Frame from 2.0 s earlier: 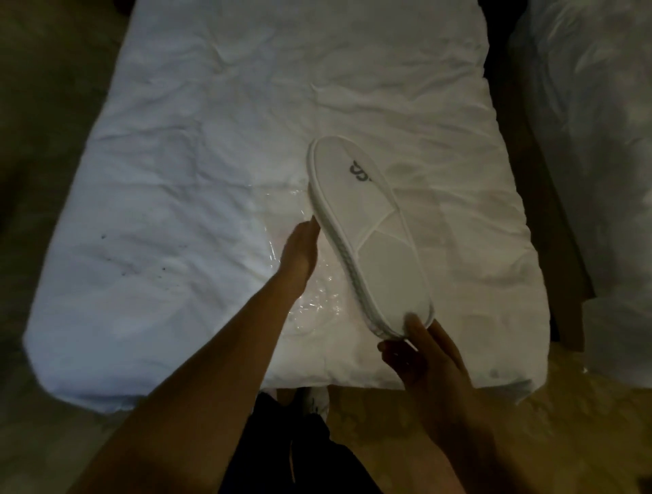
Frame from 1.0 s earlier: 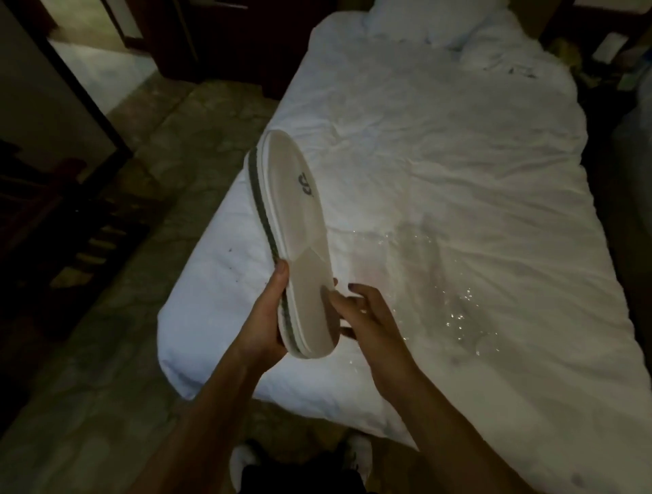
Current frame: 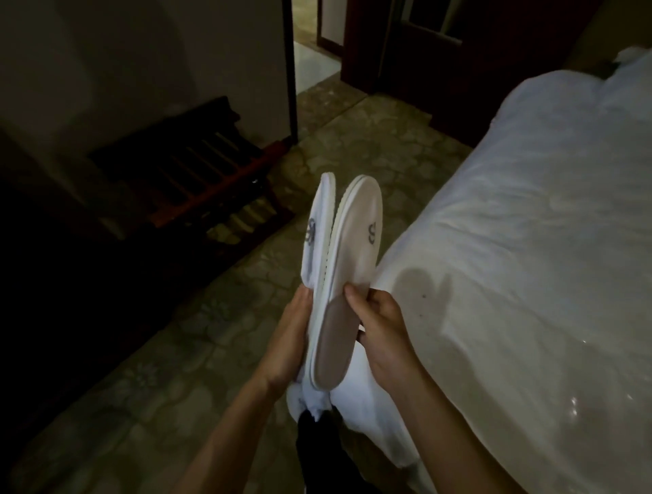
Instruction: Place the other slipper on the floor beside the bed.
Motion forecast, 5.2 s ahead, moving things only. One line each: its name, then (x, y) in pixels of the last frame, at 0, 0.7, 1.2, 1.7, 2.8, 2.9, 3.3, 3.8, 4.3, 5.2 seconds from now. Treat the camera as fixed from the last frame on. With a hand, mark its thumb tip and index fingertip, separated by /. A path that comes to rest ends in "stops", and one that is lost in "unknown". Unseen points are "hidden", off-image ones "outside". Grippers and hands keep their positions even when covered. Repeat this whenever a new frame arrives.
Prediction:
white slipper with grey logo: (348, 277) (300, 189) (273, 167) (271, 165) (290, 203) (285, 207) (274, 221) (267, 240) (275, 250) (285, 263)
white slipper with grey logo: (315, 270) (249, 171) (222, 147) (219, 135) (279, 172) (280, 176) (280, 191) (283, 214) (313, 234) (310, 276)
left hand: (315, 289)/(329, 274) (239, 199)/(236, 181) (207, 169)/(214, 158) (207, 169)/(211, 142) (253, 200)/(254, 190) (250, 202)/(253, 188) (244, 207)/(249, 195) (245, 217)/(253, 208) (266, 233)/(263, 233) (281, 281)/(282, 275)
right hand: (342, 286)/(344, 291) (296, 191)/(318, 192) (267, 170)/(294, 170) (263, 167)/(287, 173) (285, 210)/(309, 219) (292, 212)/(324, 225) (320, 212)/(343, 223) (309, 237)/(313, 240) (310, 263)/(321, 260) (293, 295)/(302, 295)

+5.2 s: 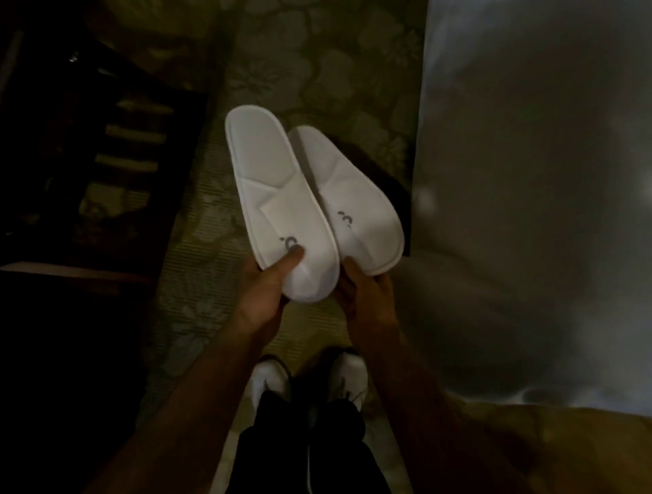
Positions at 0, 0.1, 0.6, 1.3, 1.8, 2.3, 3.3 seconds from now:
white slipper with grey logo: (282, 204) (283, 210) (282, 214) (302, 242) (318, 252) (328, 251) (341, 257)
white slipper with grey logo: (348, 201) (342, 195) (325, 233) (333, 251) (354, 256) (366, 252) (374, 262)
left hand: (301, 249)/(290, 231) (299, 250)/(289, 233) (282, 254)/(285, 247) (302, 260)/(299, 252) (314, 273)/(309, 262) (318, 270)/(312, 250) (334, 270)/(322, 252)
right hand: (343, 261)/(353, 245) (340, 263)/(352, 248) (303, 286)/(301, 275) (330, 285)/(341, 279) (352, 289)/(366, 286) (368, 285)/(386, 281) (379, 295)/(394, 284)

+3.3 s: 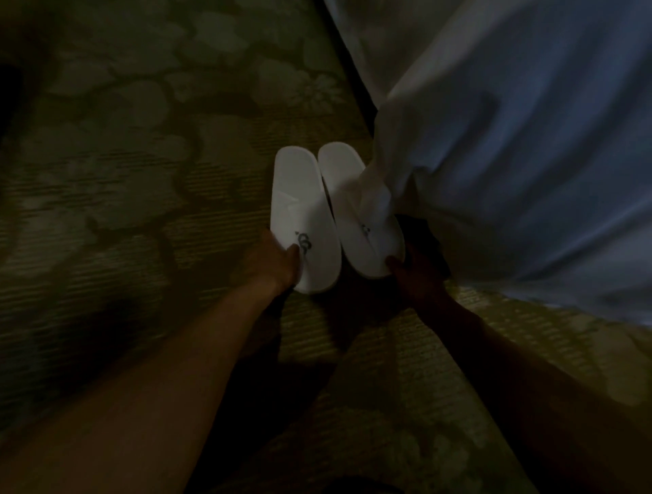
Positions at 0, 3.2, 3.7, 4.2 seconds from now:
white slipper with grey logo: (304, 219) hidden (305, 204) (306, 204)

